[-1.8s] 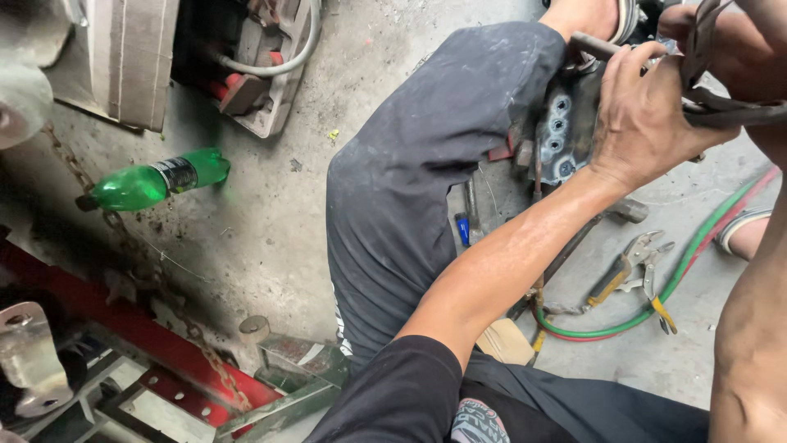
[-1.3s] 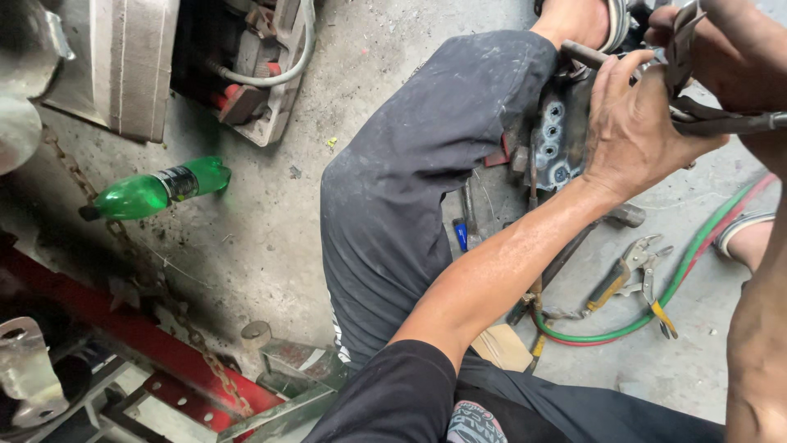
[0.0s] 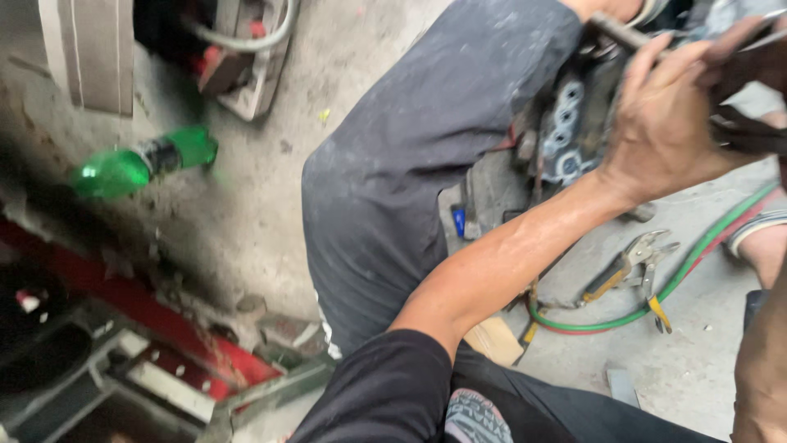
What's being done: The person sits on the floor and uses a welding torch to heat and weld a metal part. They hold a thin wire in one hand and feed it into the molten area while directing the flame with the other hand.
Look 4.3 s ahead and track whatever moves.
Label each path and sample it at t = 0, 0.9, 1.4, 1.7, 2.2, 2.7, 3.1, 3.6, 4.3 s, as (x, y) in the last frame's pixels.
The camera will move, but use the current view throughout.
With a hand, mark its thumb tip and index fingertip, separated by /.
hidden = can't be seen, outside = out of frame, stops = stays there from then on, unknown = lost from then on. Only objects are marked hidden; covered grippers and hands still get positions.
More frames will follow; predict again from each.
locking C-clamp pliers: (735, 111) (751, 87) (761, 90) (748, 91) (743, 100) (761, 104) (756, 114) (758, 122) (772, 117)
left hand: (775, 130)/(729, 55) (763, 165)/(722, 65) (769, 163)/(725, 64) (771, 160)/(728, 67) outside/(753, 76) outside/(759, 61) outside/(751, 67) outside/(766, 80) outside/(779, 107)
right hand: (774, 62)/(719, 34) outside outside outside outside outside/(770, 21) (765, 80)/(729, 36) (733, 106)/(705, 73) (696, 126)/(676, 106)

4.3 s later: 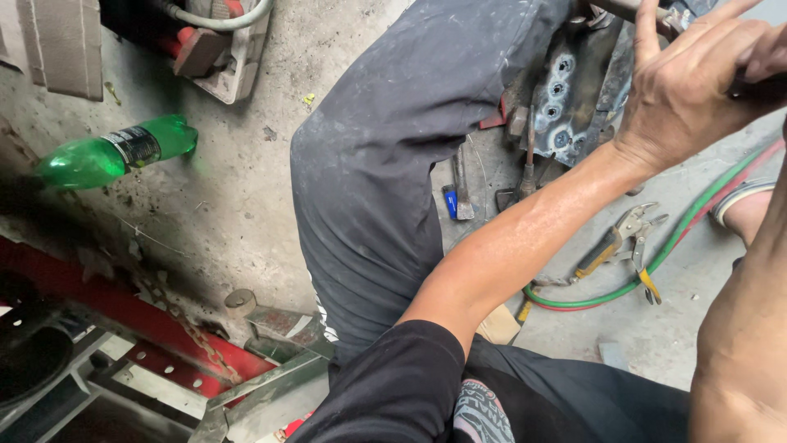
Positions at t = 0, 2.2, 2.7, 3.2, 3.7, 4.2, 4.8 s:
locking C-clamp pliers: (750, 80) (617, 91) (617, 91) outside outside outside outside
left hand: outside/(762, 50) outside (458, 232)/(479, 204) outside (778, 70)/outside (628, 11)/outside outside

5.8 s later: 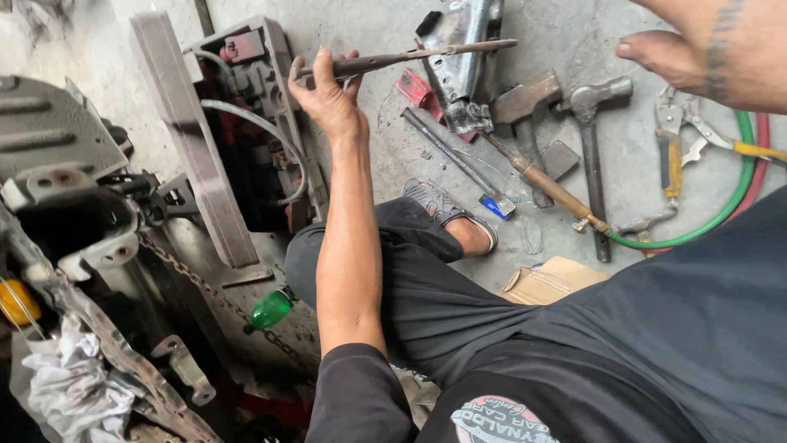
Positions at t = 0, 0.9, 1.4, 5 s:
locking C-clamp pliers: (387, 59) (418, 37) (432, 28) outside
left hand: (323, 55)/(298, 57) (353, 32)/(324, 26) (369, 20)/(337, 16) (341, 127)/(310, 111)
right hand: (621, 47)/(620, 9) (617, 53)/outside (596, 76)/(589, 14) (696, 20)/outside

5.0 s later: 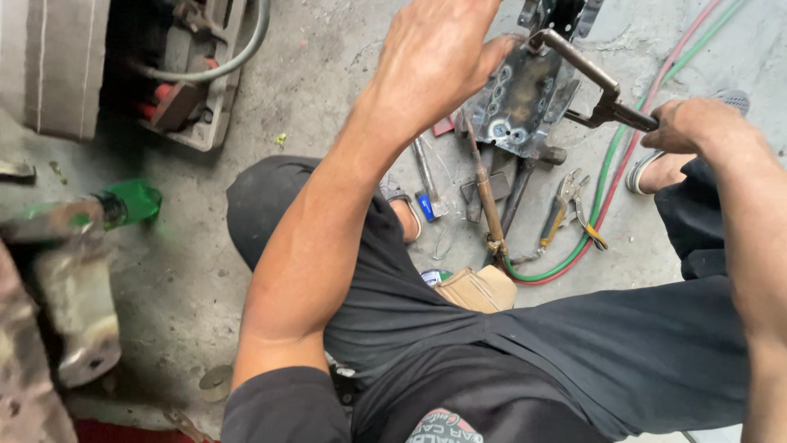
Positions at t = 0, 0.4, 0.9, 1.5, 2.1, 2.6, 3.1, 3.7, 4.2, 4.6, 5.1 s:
locking C-clamp pliers: (605, 105) (611, 102) (610, 109) (605, 98) (608, 61) (614, 66) (614, 92) stops
brass welding torch with hoses: (489, 207) (489, 207) (489, 207) (489, 207) (489, 207) (489, 207) (489, 207) (483, 204) (490, 225) (731, 268) outside
left hand: (510, 44)/outside (536, 45)/outside (560, 56)/(563, 13) (551, 62)/(551, 12) (539, 57)/(541, 5) (525, 76)/(520, 31) (506, 93)/(492, 55) (513, 95)/(505, 54) (513, 108)/(475, 97) (499, 155)/(487, 144) (441, 206)/(426, 196)
right hand: (649, 141)/(658, 124) (644, 152)/(639, 137) (625, 155)/(623, 138) (629, 145)/(621, 125) (641, 95)/(629, 71) (663, 91)/(659, 96) (524, 230)/(531, 209) (482, 236)/(493, 229) (496, 255)/(499, 244) (710, 251)/(683, 231) outside/(782, 197)

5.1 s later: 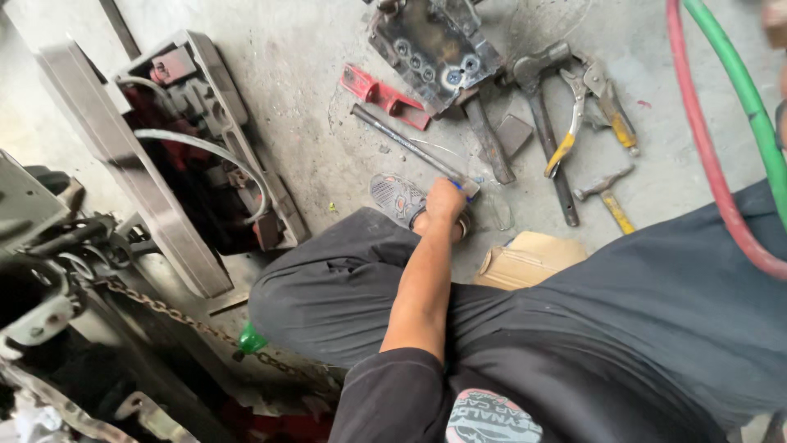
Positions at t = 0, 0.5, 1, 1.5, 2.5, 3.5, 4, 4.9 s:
brass welding torch with hoses: (717, 101) outside (584, 105) (471, 170) (517, 124) (478, 116) (473, 125) (619, 127)
blue lighter: (457, 186) (454, 182) (483, 128) (517, 173) hidden (270, 77) (273, 82) hidden
left hand: (465, 187)/(449, 185) (460, 171)/(442, 174) (499, 154)/(483, 133) (502, 218)/(513, 207) (508, 168)/(531, 169) (206, 105)/(209, 80) (196, 110)/(242, 106) (448, 165)/(449, 161)
right hand: (688, 93)/(667, 42) (712, 58)/outside (575, 190)/(579, 89) (501, 260)/(490, 167) (556, 226)/(551, 133) (577, 214)/(542, 132) (572, 219)/(534, 142) (607, 206)/(612, 194)

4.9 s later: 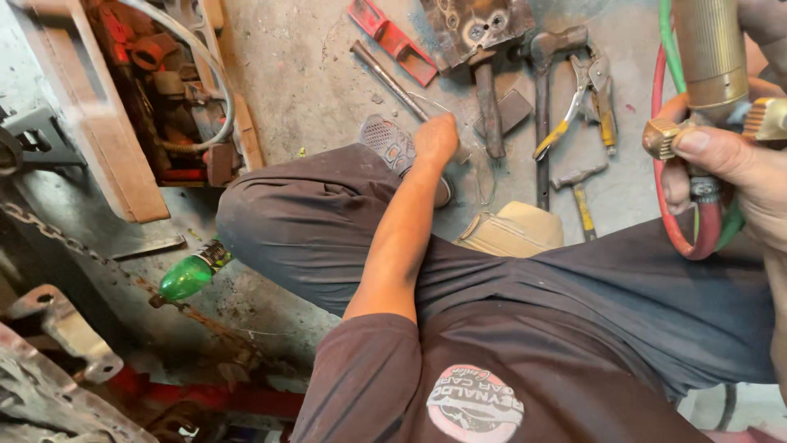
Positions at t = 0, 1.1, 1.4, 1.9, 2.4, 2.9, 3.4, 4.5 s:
sheet metal bracket with holes: (477, 25) (477, 25) (477, 25) (477, 25) (477, 25) (477, 25) outside outside
brass welding torch with hoses: (711, 55) outside (615, 2) outside outside outside outside outside
thin filler wire: (477, 166) (480, 146) (484, 170) (493, 168) (528, 66) outside outside outside
left hand: (449, 123)/(448, 120) (484, 122)/(475, 127) (484, 126)/(480, 126) (489, 144)/(489, 138) (533, 108)/(537, 111) outside outside outside
right hand: (673, 140)/(667, 137) (670, 119)/(626, 86) (666, 131)/(626, 78) (709, 115)/(680, 57) outside outside outside outside

